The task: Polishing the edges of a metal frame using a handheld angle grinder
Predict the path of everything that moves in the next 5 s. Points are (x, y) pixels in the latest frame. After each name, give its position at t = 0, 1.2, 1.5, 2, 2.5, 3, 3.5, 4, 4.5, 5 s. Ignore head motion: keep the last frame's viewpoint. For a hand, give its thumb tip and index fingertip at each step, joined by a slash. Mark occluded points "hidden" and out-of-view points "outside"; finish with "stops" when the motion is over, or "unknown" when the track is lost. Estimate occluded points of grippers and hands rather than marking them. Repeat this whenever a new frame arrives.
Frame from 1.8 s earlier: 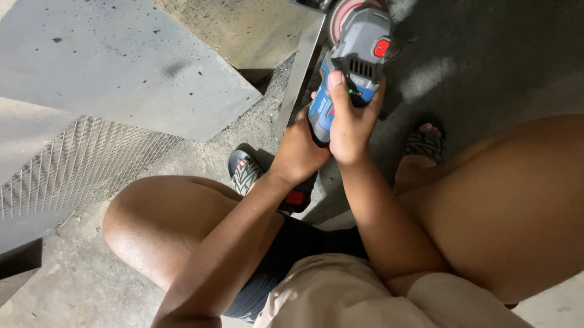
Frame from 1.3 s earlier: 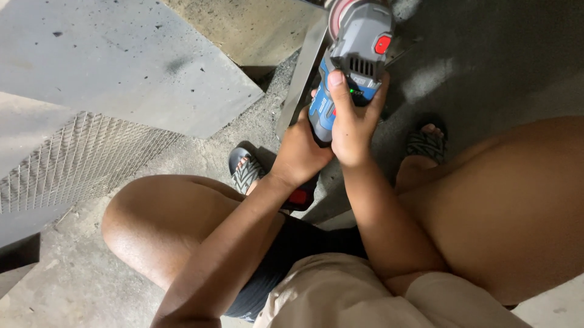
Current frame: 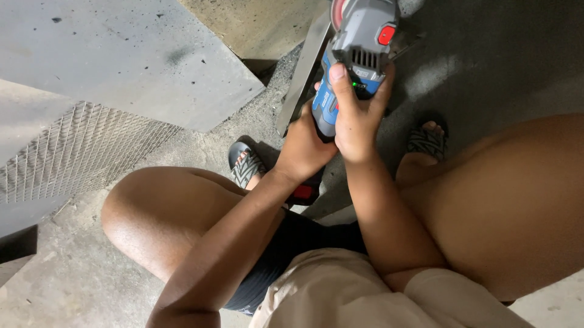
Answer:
blue and gray angle grinder: (340, 88) (340, 89) (340, 88) (337, 88) (334, 89) (337, 87) (331, 88) (326, 90) (331, 90) (334, 92)
right hand: (338, 74)/(362, 50) (339, 73)/(360, 48) (339, 70)/(358, 52) (338, 74)/(356, 45) (332, 74)/(350, 55) (338, 68)/(353, 49) (325, 73)/(347, 49) (320, 80)/(348, 41) (326, 78)/(349, 47) (331, 78)/(361, 52)

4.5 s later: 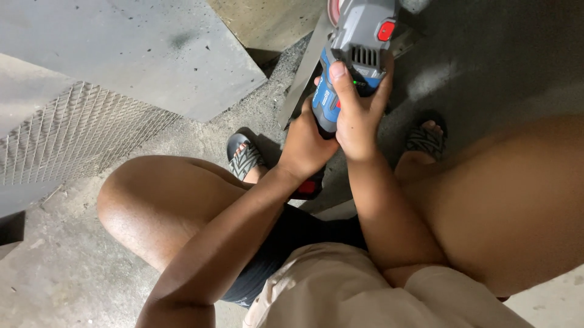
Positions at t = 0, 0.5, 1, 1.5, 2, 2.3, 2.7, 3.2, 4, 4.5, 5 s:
blue and gray angle grinder: (340, 84) (343, 87) (338, 86) (336, 86) (347, 88) (349, 89) (348, 84) stops
right hand: (338, 71)/(363, 40) (342, 71)/(374, 46) (335, 74)/(370, 43) (307, 84)/(382, 36) (327, 80)/(410, 39) (330, 79)/(411, 42) (328, 76)/(409, 34) (331, 73)/(412, 31) (326, 74)/(407, 30) (331, 73)/(410, 32) (326, 74)/(412, 30)

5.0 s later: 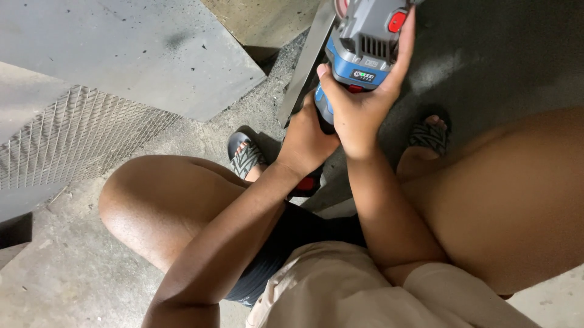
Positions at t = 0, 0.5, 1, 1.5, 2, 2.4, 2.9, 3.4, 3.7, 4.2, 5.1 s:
blue and gray angle grinder: (349, 78) (357, 75) (361, 70) (365, 71) (352, 70) (352, 66) stops
left hand: (339, 134)/(319, 93) (338, 134)/(318, 92) (345, 135)/(329, 89) (344, 131)/(331, 90) (349, 121)/(320, 88) stops
right hand: (323, 70)/(409, 23) (340, 66)/(419, 23) (343, 61)/(431, 10) (342, 59)/(414, 23) (388, 44)/(391, 17) (390, 33)/(388, 14) (387, 34)/(388, 13) (385, 31)/(385, 13) (386, 33)/(384, 13) (389, 29)/(385, 12) (393, 29)/(388, 10)

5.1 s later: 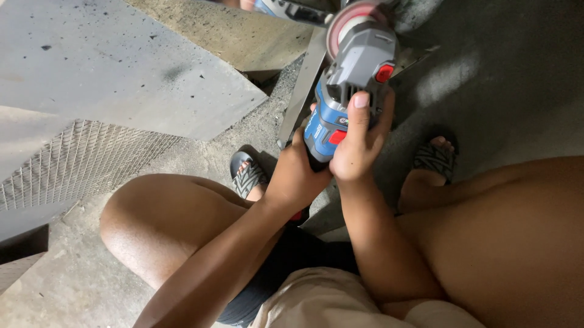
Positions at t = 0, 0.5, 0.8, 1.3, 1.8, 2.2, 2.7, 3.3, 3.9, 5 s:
right hand: (361, 99)/(361, 72) (364, 98)/(368, 75) (362, 97)/(363, 74) (365, 97)/(362, 68) (368, 92)/(367, 70) (366, 96)/(357, 71) (369, 91)/(362, 74) (352, 96)/(352, 73) (360, 102)/(379, 79) (315, 103)/(392, 61)

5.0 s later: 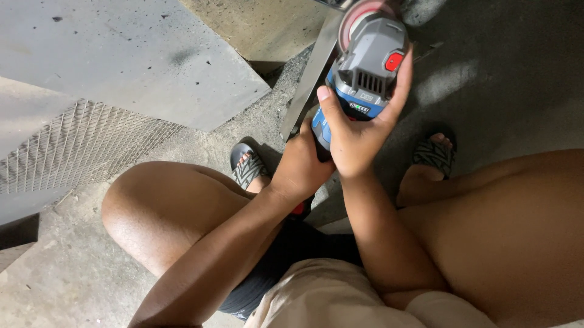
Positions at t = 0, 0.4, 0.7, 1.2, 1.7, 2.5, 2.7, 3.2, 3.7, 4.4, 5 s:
blue and gray angle grinder: (346, 108) (345, 109) (347, 108) (343, 110) (342, 110) (337, 110) (337, 110) (339, 109) (332, 110) (333, 107) (342, 105)
right hand: (324, 93)/(404, 51) (322, 93)/(404, 51) (324, 93)/(404, 53) (320, 95)/(401, 50) (318, 96)/(397, 50) (309, 97)/(394, 48) (309, 96)/(392, 48) (313, 95)/(395, 50) (300, 96)/(389, 48) (305, 92)/(389, 44) (321, 91)/(398, 51)

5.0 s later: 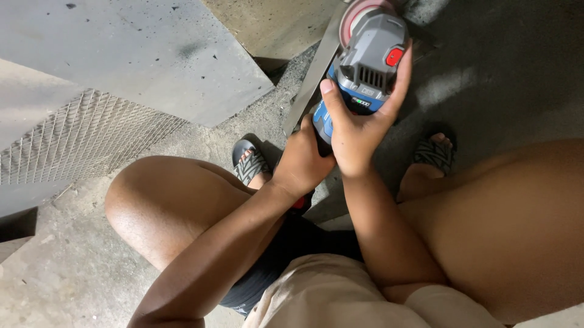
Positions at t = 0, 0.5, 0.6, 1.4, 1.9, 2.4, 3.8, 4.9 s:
right hand: (328, 86)/(404, 48) (326, 87)/(404, 48) (323, 87)/(401, 46) (333, 87)/(405, 50) (329, 86)/(406, 46) (326, 85)/(401, 42) (321, 86)/(397, 37) (330, 85)/(401, 42)

